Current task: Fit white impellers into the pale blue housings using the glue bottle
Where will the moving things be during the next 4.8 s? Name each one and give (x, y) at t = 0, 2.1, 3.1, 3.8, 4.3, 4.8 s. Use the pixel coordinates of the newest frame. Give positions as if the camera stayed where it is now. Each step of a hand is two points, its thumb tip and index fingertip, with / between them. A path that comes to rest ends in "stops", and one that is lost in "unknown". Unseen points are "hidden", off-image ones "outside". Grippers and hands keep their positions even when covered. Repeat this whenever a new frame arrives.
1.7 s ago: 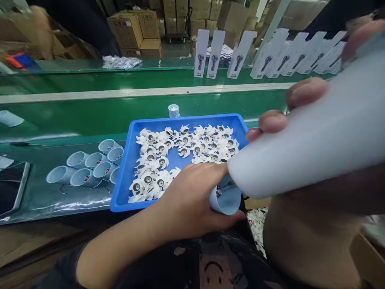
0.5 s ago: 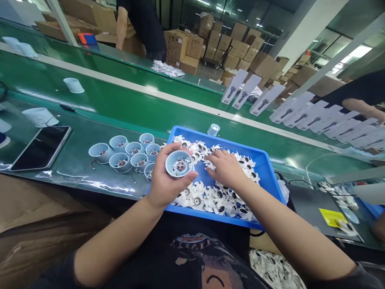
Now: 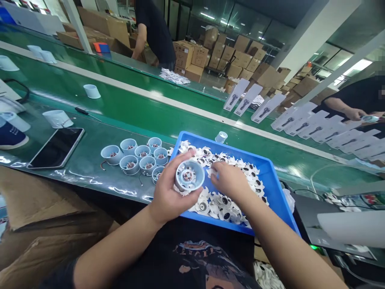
white glue bottle: (355, 228) hidden outside outside outside outside
pale blue housing: (189, 177) (226, 137) stops
pale blue housing: (161, 155) (161, 155) (280, 227) (280, 230) (221, 192) (189, 167)
left hand: (200, 186)/(193, 157) (157, 167)/(163, 155) (307, 248)/(294, 220) (303, 243)/(289, 219) (232, 208)/(232, 173) (205, 173)/(191, 154)

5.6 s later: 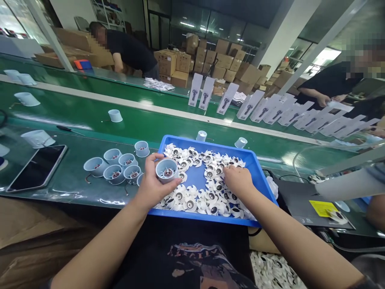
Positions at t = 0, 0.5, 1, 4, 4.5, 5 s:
white glue bottle: (352, 185) (352, 185) hidden hidden hidden (323, 184)
pale blue housing: (167, 170) (188, 201) (190, 204) (194, 136) stops
pale blue housing: (115, 116) (115, 116) (115, 116) (274, 222) (194, 176) (180, 172)
white impeller: (224, 173) (211, 189) (195, 203) hidden hidden hidden
left hand: (181, 180)/(165, 159) (196, 213)/(195, 185) (199, 204)/(200, 190) (275, 238)/(267, 214) (204, 183)/(197, 164) (191, 178)/(184, 164)
right hand: (221, 176)/(225, 174) (214, 188)/(206, 187) (197, 204)/(189, 199) unknown

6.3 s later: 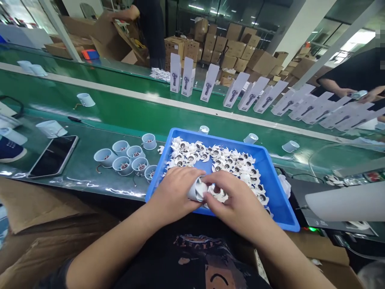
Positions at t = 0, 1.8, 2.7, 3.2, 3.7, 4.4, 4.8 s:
white glue bottle: (348, 203) (375, 197) outside outside stops
pale blue housing: (196, 189) (192, 129) stops
pale blue housing: (149, 141) (178, 145) (258, 220) (207, 183) (190, 175) stops
left hand: (202, 194)/(206, 178) (187, 158)/(181, 133) (294, 249)/(274, 211) (223, 195)/(219, 168) (202, 183)/(196, 165) (200, 185)/(196, 167) (198, 183)/(193, 163)
right hand: (206, 192)/(201, 185) outside/(367, 153) unknown

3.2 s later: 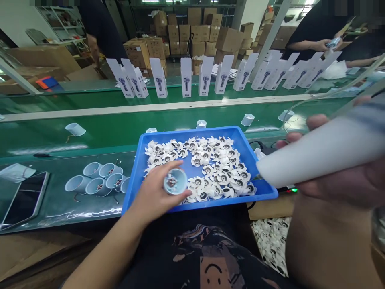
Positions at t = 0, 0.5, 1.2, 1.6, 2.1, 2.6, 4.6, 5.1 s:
pale blue housing: (175, 181) (162, 177) (162, 179) (159, 178) (165, 184) (179, 196) (148, 130) (148, 130)
pale blue housing: (115, 181) (115, 181) (115, 181) (115, 181) (115, 181) (115, 181) (115, 181) (107, 184)
white impeller: hidden hidden (192, 172) (190, 173) (189, 176) (181, 195) hidden hidden
left hand: (191, 189)/(184, 163) (173, 182)/(166, 166) (172, 184)/(166, 168) (169, 183)/(159, 166) (175, 190)/(168, 174) (187, 199)/(186, 184) (117, 190)/(120, 179) (104, 191)/(112, 174)

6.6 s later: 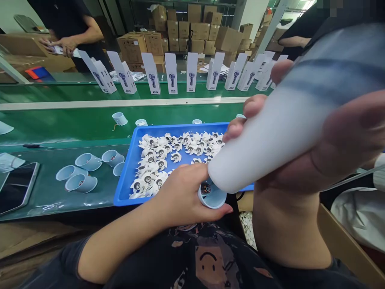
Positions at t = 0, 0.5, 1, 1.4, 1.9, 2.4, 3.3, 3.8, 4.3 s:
white glue bottle: (292, 120) (282, 120) (256, 133) (256, 133) (256, 133) (256, 133) (256, 133) (256, 133) outside
pale blue housing: (212, 193) (200, 184) (138, 171) (119, 175) (147, 168) (135, 189) (124, 157) (128, 138) (132, 121)
pale blue housing: (120, 119) (120, 119) (120, 119) (120, 119) (120, 119) (120, 119) (120, 119) (120, 119) (150, 45)
white impeller: hidden hidden (163, 155) (172, 157) (175, 154) (145, 168) (121, 154) hidden hidden
left hand: (226, 207)/(219, 186) (210, 202)/(210, 167) (162, 176)/(152, 160) (147, 175)/(134, 161) (164, 175)/(146, 158) (150, 197)/(142, 170) (135, 158)/(124, 141) (131, 121)/(125, 116) (151, 97)/(148, 99)

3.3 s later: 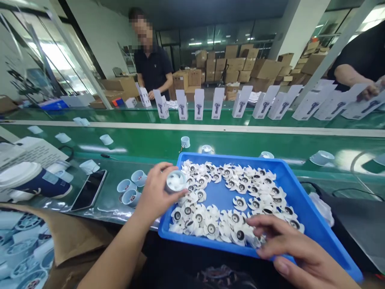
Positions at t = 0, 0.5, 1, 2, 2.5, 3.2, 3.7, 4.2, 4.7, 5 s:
pale blue housing: (176, 182) (182, 165) (187, 150) stops
pale blue housing: (185, 142) (185, 142) (197, 129) (282, 255) (214, 202) (195, 191) (195, 191) (197, 192) (198, 193) (196, 189)
left hand: (184, 185)/(177, 166) (177, 143)/(172, 138) (199, 126)/(196, 126) (320, 288)/(299, 248) (229, 214)/(223, 187) (206, 197)/(199, 182) (206, 199)/(200, 183) (208, 201)/(201, 185) (209, 204)/(202, 185) (205, 200)/(197, 180)

